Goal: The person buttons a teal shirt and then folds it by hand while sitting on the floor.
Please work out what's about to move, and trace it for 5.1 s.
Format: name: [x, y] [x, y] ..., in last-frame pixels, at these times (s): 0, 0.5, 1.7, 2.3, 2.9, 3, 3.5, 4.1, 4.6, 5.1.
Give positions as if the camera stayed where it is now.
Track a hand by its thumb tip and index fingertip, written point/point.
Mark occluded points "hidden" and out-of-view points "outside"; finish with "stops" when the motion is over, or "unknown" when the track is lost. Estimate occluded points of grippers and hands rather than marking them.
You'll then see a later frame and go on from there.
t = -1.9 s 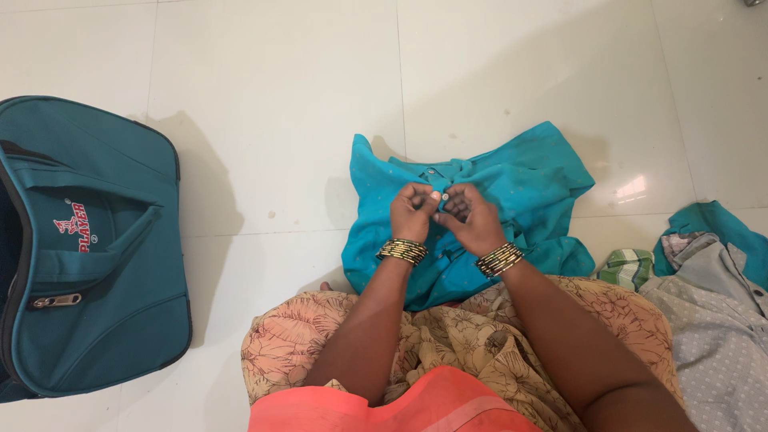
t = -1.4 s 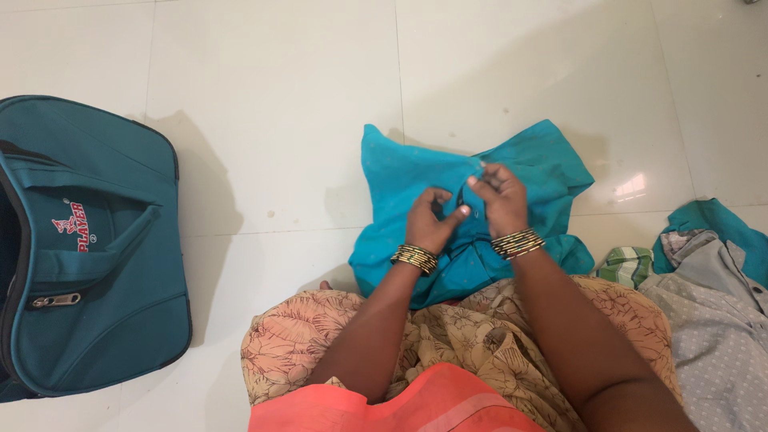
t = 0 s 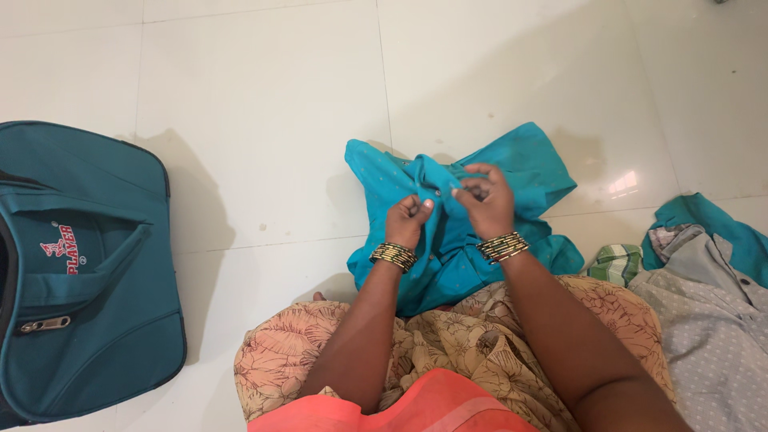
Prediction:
left hand: [431, 201]/[421, 217] [435, 200]/[438, 201] [437, 204]/[437, 203] [436, 206]/[437, 206] [437, 203]/[433, 213] [436, 204]/[434, 212] [432, 203]/[428, 220] [430, 205]/[434, 208] [423, 197]/[428, 202] [451, 219]/[446, 212]
right hand: [453, 191]/[468, 168] [446, 203]/[454, 178] [457, 200]/[466, 172] [449, 205]/[456, 177] [452, 199]/[462, 176] [450, 201]/[461, 176] [440, 207]/[454, 179] [441, 208]/[453, 183] [430, 223]/[442, 187] [451, 197]/[467, 174]

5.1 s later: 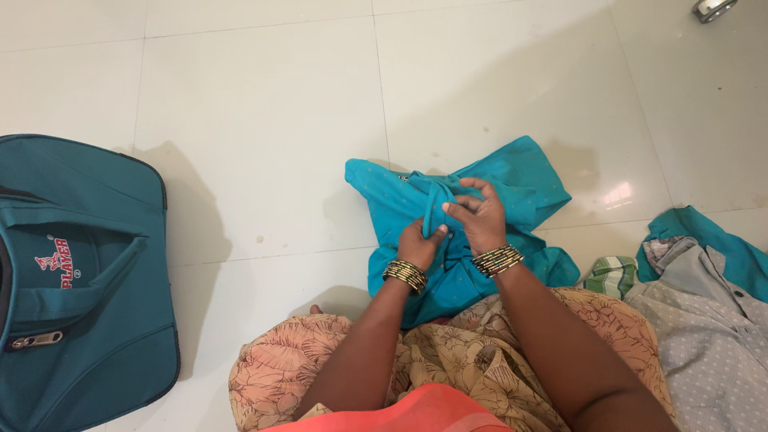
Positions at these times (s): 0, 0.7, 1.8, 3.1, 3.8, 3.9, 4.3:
left hand: [447, 227]/[441, 220] [421, 210]/[421, 208] [433, 216]/[423, 202] [432, 214]/[416, 204] [409, 202]/[391, 190] [404, 199]/[387, 187] [401, 196]/[384, 183]
right hand: [447, 206]/[462, 182] [438, 218]/[450, 184] [444, 212]/[452, 184] [433, 217]/[444, 187] [443, 209]/[450, 184] [436, 215]/[444, 185] [422, 234]/[435, 191]

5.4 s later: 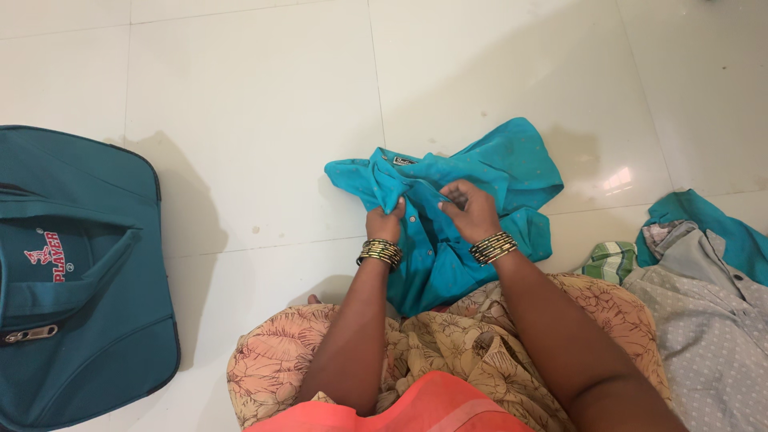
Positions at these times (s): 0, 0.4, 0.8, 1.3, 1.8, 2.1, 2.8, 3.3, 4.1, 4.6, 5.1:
left hand: [405, 199]/[400, 208] [422, 214]/[415, 208] [426, 219]/[417, 202] [424, 214]/[415, 200] [426, 215]/[415, 200] [425, 215]/[414, 199] [426, 215]/[415, 199] [429, 214]/[382, 189] [419, 215]/[413, 208] [415, 219]/[413, 215] [426, 209]/[424, 211]
right hand: [441, 205]/[443, 195] [435, 212]/[437, 195] [434, 213]/[442, 187] [439, 210]/[450, 180] [435, 213]/[445, 182] [436, 213]/[444, 184] [438, 209]/[446, 183] [442, 207]/[456, 179] [443, 202]/[454, 180] [433, 216]/[437, 195] [447, 202]/[452, 181]

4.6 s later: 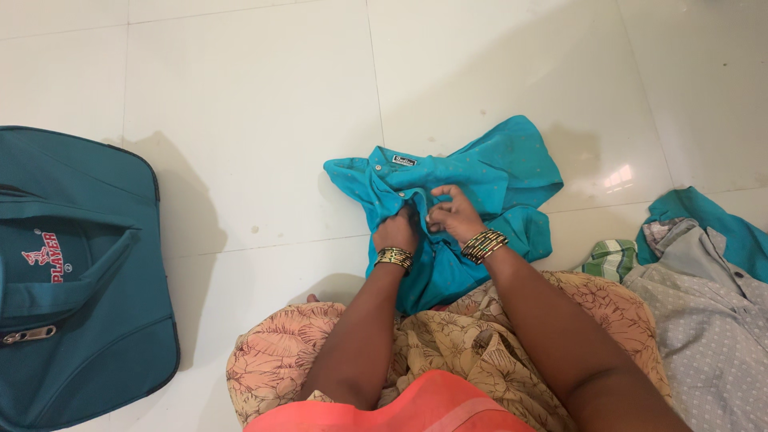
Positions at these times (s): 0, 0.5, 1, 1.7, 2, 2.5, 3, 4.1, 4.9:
teal button-up shirt: [444, 216] [441, 217] [442, 220] [443, 218] [442, 217] [440, 219] [443, 218] [440, 208] [445, 200]
left hand: [413, 218]/[410, 214] [424, 207]/[421, 210] [429, 205]/[429, 205] [431, 203]/[431, 199] [432, 204]/[433, 200] [430, 202]/[422, 208] [426, 198]/[415, 200] [411, 187]/[404, 177] [367, 172]/[357, 165]
right hand: [430, 215]/[434, 193] [444, 200]/[448, 179] [439, 210]/[446, 175] [445, 204]/[451, 172] [445, 204]/[454, 173] [432, 207]/[444, 174] [437, 204]/[447, 177] [423, 225]/[430, 179] [471, 203]/[494, 156]

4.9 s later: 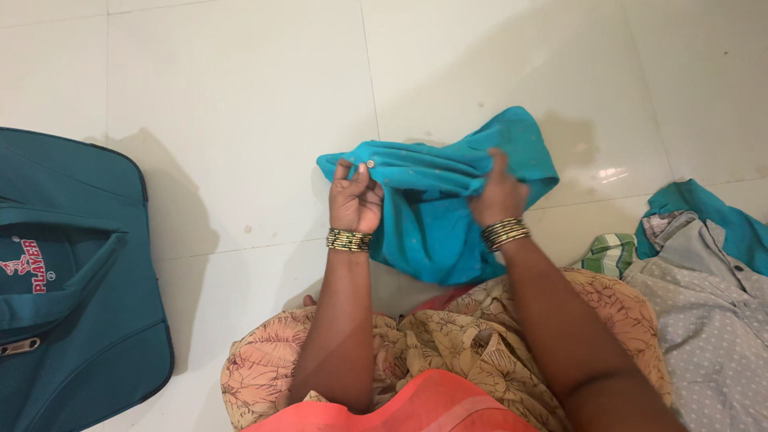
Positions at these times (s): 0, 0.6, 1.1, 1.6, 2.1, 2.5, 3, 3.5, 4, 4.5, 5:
left hand: [364, 168]/[353, 160] [369, 168]/[360, 161] [396, 178]/[394, 159] [380, 170]/[371, 158] [397, 179]/[357, 133] [444, 189]/[420, 197] [439, 189]/[430, 193] [448, 200]/[436, 191] [406, 176]/[402, 182] [359, 166]/[364, 168] [381, 172]/[384, 177]
right hand: [470, 197]/[493, 150] [446, 229]/[462, 158] [423, 223]/[426, 175] [429, 209]/[432, 172] [436, 203]/[439, 167] [444, 192]/[451, 160] [437, 201]/[442, 164] [438, 201]/[440, 165] [458, 205]/[454, 167] [484, 185]/[493, 166] [459, 181]/[469, 166]

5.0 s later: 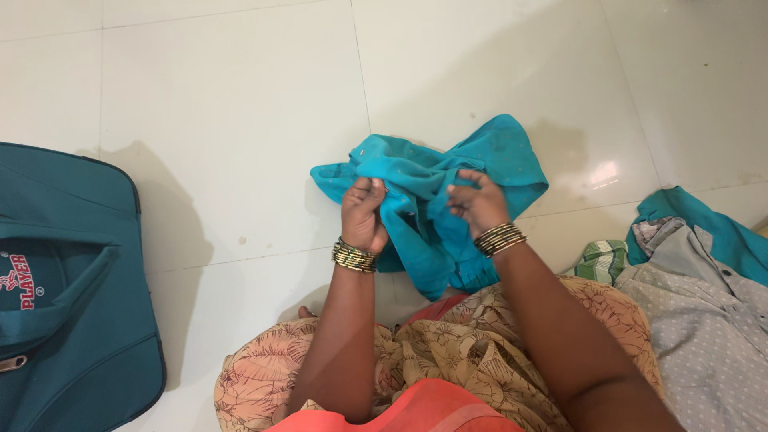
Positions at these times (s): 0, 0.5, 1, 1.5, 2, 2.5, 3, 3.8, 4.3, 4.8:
left hand: [376, 179]/[379, 184] [391, 181]/[393, 185] [426, 199]/[425, 191] [431, 202]/[429, 186] [432, 200]/[435, 188] [434, 198]/[436, 190] [433, 198]/[432, 190] [433, 199]/[431, 193] [432, 200]/[432, 195] [426, 196]/[417, 182]
right hand: [453, 187]/[462, 172] [499, 167]/[519, 156] [437, 206]/[454, 167] [442, 198]/[461, 158] [458, 186]/[475, 151] [453, 193]/[467, 154] [451, 192]/[466, 155] [450, 197]/[463, 156] [440, 201]/[458, 157] [435, 205]/[451, 162]

